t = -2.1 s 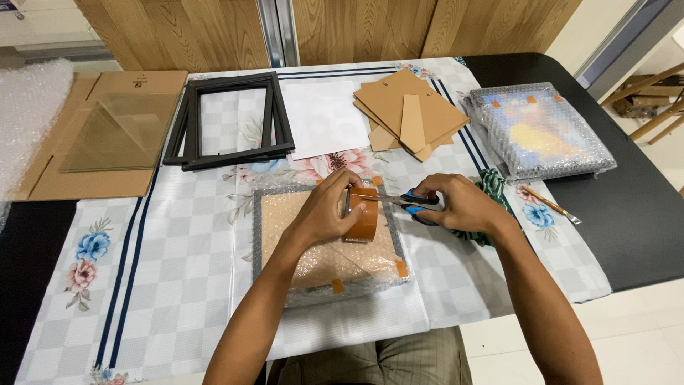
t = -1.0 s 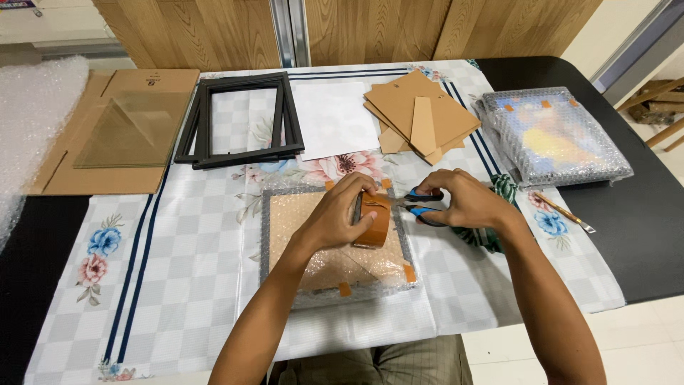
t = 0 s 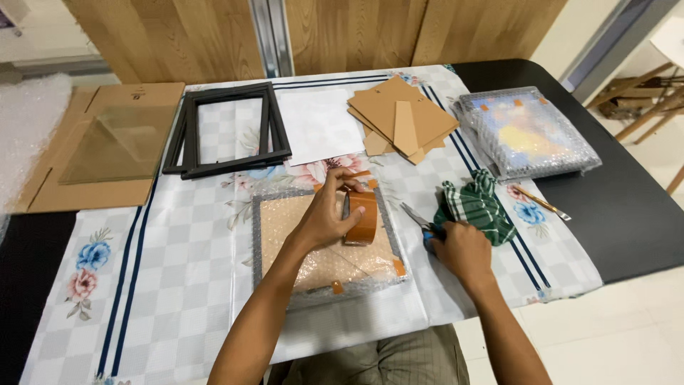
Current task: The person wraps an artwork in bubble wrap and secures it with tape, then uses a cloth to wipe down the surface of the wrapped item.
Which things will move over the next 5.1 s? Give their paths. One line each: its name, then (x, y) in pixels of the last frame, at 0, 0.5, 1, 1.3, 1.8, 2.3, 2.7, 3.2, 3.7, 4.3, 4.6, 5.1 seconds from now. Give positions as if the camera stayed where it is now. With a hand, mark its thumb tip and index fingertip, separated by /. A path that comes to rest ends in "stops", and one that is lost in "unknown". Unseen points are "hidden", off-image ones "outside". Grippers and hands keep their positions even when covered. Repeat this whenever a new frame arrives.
brown packing tape roll: (360, 217) (360, 209) (428, 181) stops
blue-handled scissors: (423, 225) (432, 234) (432, 234) (432, 234) (433, 233) (449, 222) (428, 218) (420, 213) (420, 211) (417, 215) (419, 228) (422, 236)
small strip of brown tape: (358, 175) (329, 165) (375, 187) (410, 184) (411, 183) (412, 183) (409, 184) (405, 186) (406, 185) (402, 182) (383, 173) (346, 224)
left hand: (365, 212)/(353, 178) (328, 180)/(324, 168) (368, 193)/(369, 189) (401, 188)/(403, 188) (411, 185)/(404, 190) (412, 178)/(397, 179) (401, 184)/(400, 191) (399, 187)/(400, 191) (399, 189)/(401, 192) (398, 181)/(400, 186) (381, 173)/(381, 179) (347, 220)/(346, 228)
right hand: (432, 245)/(442, 234) (361, 229)/(365, 218) (415, 194)/(417, 195) (427, 197)/(433, 182) (438, 252)/(446, 242) (442, 226)/(439, 228) (422, 215)/(421, 235) (413, 212)/(413, 225) (413, 210)/(413, 225) (416, 221)/(413, 231) (426, 243)/(434, 238) (356, 223)/(351, 221)

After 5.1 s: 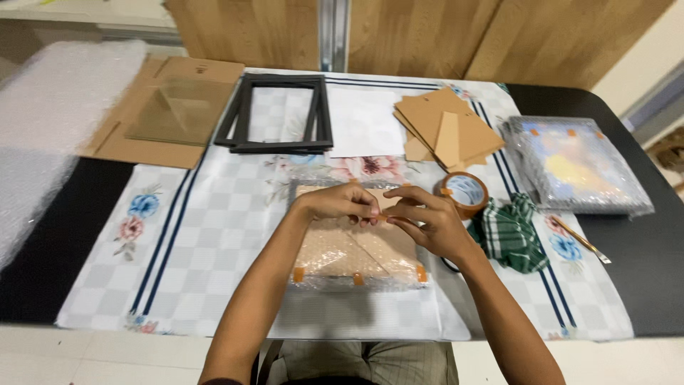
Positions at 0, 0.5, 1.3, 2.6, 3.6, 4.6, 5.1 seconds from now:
bubble-wrapped framed dog picture: (358, 235) (358, 235) (358, 235) (358, 235) (358, 235) (355, 220) (368, 205)
small strip of brown tape: (379, 217) hidden hidden hidden (300, 189) (307, 167) (318, 146)
left hand: (379, 214)/(377, 222) (298, 173)/(293, 165) (295, 176)/(294, 168) (293, 184)/(297, 179) (297, 185)/(300, 181) (300, 189)/(290, 188) (301, 193)/(298, 161)
right hand: (391, 217)/(386, 214) (350, 178)/(346, 168) (311, 165)/(307, 149) (304, 180)/(301, 177) (304, 204)/(306, 199) (410, 210)/(422, 205) (427, 202)/(440, 191)

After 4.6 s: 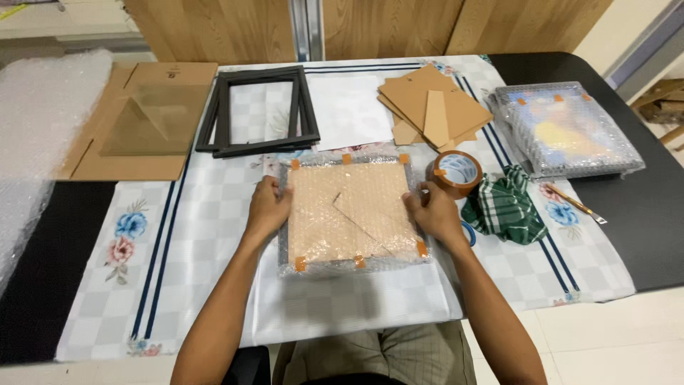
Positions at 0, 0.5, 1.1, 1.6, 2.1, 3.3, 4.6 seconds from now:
bubble-wrapped framed dog picture: (351, 212) (362, 196) (336, 168) (347, 164) (340, 188) (346, 211) (337, 211)
green plaid cloth: (507, 207) (507, 207) (507, 207) (507, 207) (507, 207) (496, 203) (291, 213)
small strip of brown tape: (295, 165) (303, 142) (273, 112) (275, 114) hidden hidden hidden
left hand: (291, 188)/(280, 188) (292, 192)/(284, 160) (282, 180)/(254, 145) (278, 183)/(256, 146) (266, 182)/(271, 183) (345, 223)/(351, 216) (214, 186)/(241, 172)
right hand: (405, 195)/(416, 189) (421, 185)/(432, 173) (376, 170)/(413, 137) (417, 172)/(433, 143) (411, 173)/(408, 173) (512, 208)/(526, 190) (301, 220)/(291, 199)

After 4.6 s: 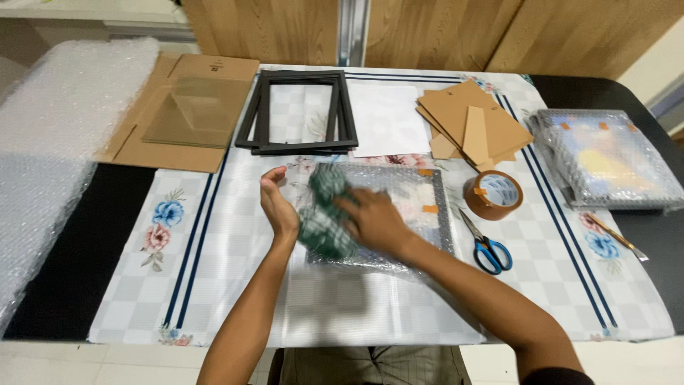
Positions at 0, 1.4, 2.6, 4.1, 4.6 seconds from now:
green plaid cloth: (327, 214) (341, 213) (386, 206) (464, 244) (511, 269)
left hand: (259, 179)/(283, 168) (283, 191)/(287, 164) (317, 195)/(321, 187) (333, 209)/(314, 200) (319, 194)/(302, 173)
right hand: (340, 222)/(331, 200) (340, 238)/(329, 214) (396, 222)/(393, 201) (473, 266)/(472, 241) (491, 231)/(494, 202)

